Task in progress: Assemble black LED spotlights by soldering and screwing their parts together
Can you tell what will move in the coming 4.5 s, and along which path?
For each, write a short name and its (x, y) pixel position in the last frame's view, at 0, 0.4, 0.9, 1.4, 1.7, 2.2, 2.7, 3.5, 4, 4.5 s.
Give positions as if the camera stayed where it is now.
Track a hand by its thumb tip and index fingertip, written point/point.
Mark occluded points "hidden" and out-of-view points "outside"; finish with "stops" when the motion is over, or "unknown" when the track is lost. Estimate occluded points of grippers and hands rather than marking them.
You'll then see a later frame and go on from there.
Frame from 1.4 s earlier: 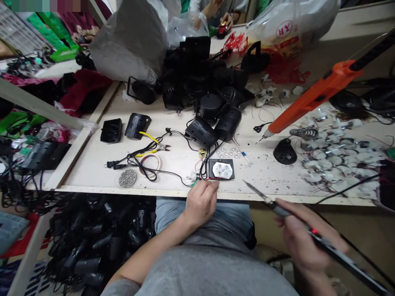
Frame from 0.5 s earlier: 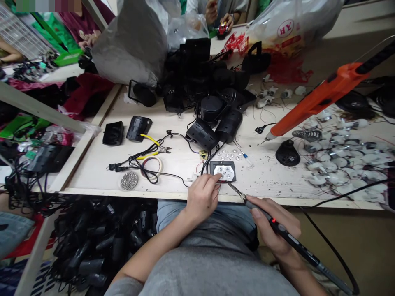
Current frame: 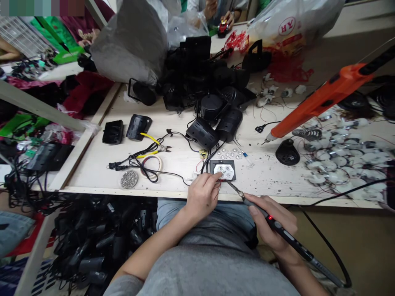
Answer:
soldering iron: (275, 224) (273, 226) (273, 226) (281, 231) (286, 231) (258, 201) (242, 187) stops
small round silver motor: hidden hidden hidden hidden hidden hidden hidden (190, 170) (182, 166) (178, 166)
left hand: (217, 183)/(223, 175) (219, 184)/(224, 174) (219, 184)/(223, 174) (217, 185)/(223, 173) (214, 186)/(219, 180) (194, 178)/(204, 174) (197, 176)/(208, 173) (192, 174)/(191, 166) (186, 171)/(179, 162) (181, 167)/(177, 163)
right hand: (251, 207)/(243, 195) (251, 207)/(242, 196) (251, 207)/(242, 197) (256, 210)/(247, 199) (261, 210)/(254, 199) (241, 184)/(237, 174) (228, 178)/(227, 166) (226, 179)/(231, 166) stops

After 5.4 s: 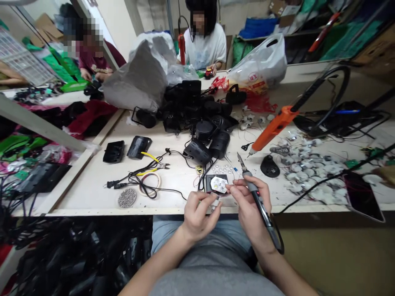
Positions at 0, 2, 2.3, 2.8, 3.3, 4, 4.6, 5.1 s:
soldering iron: (257, 197) hidden (257, 216) (250, 213) (244, 208) (240, 207) (241, 208) (243, 209)
left hand: (217, 201)/(217, 195) (208, 199)/(209, 197) (218, 198)/(217, 198) (221, 194)/(216, 193) (223, 198)/(223, 199) (218, 196)/(221, 197) (222, 197)/(222, 198) (216, 195)/(217, 197)

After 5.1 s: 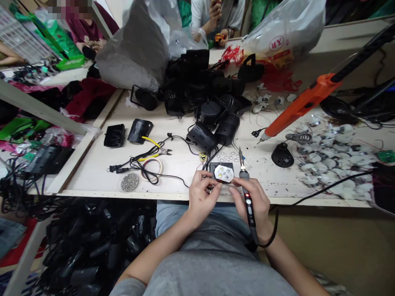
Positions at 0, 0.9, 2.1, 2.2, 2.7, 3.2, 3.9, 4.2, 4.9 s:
soldering iron: (248, 200) (304, 202) (313, 203) (314, 208) (274, 234) (270, 229) (267, 226) (266, 226) (269, 228)
right hand: (233, 187)/(233, 178) (285, 179)/(281, 170) (295, 184)/(292, 176) (293, 189)/(290, 179) (255, 216)/(246, 206) (250, 211)/(241, 203) stops

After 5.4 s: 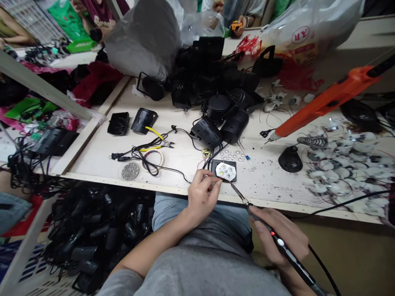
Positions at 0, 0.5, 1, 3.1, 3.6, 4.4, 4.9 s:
soldering iron: (278, 239) (280, 241) (272, 236) outside (375, 165) (333, 156) (333, 156)
left hand: (219, 180)/(221, 181) (220, 182)/(221, 183) (218, 183)/(219, 184) (221, 180)/(221, 184) (220, 180)/(221, 184) (201, 177)/(203, 178) (180, 176)/(182, 177)
right hand: (258, 219)/(250, 208) (258, 220)/(251, 209) (252, 215)/(244, 206) (368, 164)/(367, 156) (332, 144)/(329, 146) (248, 180)/(247, 175) (227, 177)/(227, 164)

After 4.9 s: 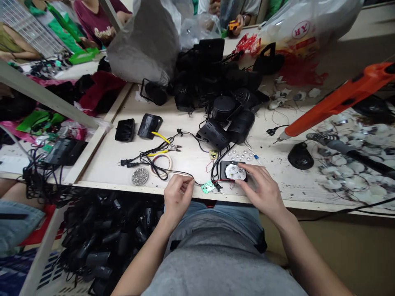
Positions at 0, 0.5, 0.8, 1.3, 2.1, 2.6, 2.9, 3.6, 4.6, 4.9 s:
green circuit board with cable: (208, 187) (208, 187) (208, 187) (208, 187) (208, 187) (208, 187) (208, 187) (198, 160) hidden hidden
left hand: (191, 179)/(193, 180) (184, 176)/(185, 176) (188, 179)/(191, 177) (188, 181)/(193, 179) (189, 179)/(193, 178) (189, 179)/(193, 179) (186, 180)/(190, 179) (147, 148)/(149, 152) outside (14, 145)/(14, 151)
right hand: (238, 178)/(237, 165) (238, 179)/(239, 165) (238, 179)/(241, 164) (237, 180)/(238, 163) (238, 179)/(240, 165) (239, 177)/(239, 164) (239, 177)/(240, 164) (229, 178)/(232, 163) unknown

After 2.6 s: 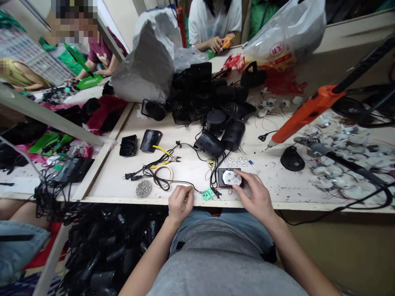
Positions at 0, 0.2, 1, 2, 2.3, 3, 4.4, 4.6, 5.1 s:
green circuit board with cable: (208, 194) (208, 194) (196, 169) hidden hidden hidden hidden hidden hidden
black spotlight housing with bracket: (209, 144) (209, 144) (209, 144) (209, 144) (209, 144) (211, 142) (180, 128) (179, 133) (177, 127)
black cylindrical spotlight housing with cord: (233, 135) (233, 135) (233, 135) (233, 135) (233, 135) (233, 135) (232, 137) (234, 137) (244, 141)
left hand: (190, 188)/(194, 187) (187, 188)/(190, 187) (150, 163)/(152, 165) (3, 159)/(2, 169) (33, 167)/(33, 173) (218, 148)/(213, 129) (185, 129)/(191, 117) (186, 135)/(190, 127) (207, 170)/(212, 161)
right hand: (235, 183)/(234, 171) (236, 183)/(235, 170) (225, 185)/(228, 170) unknown

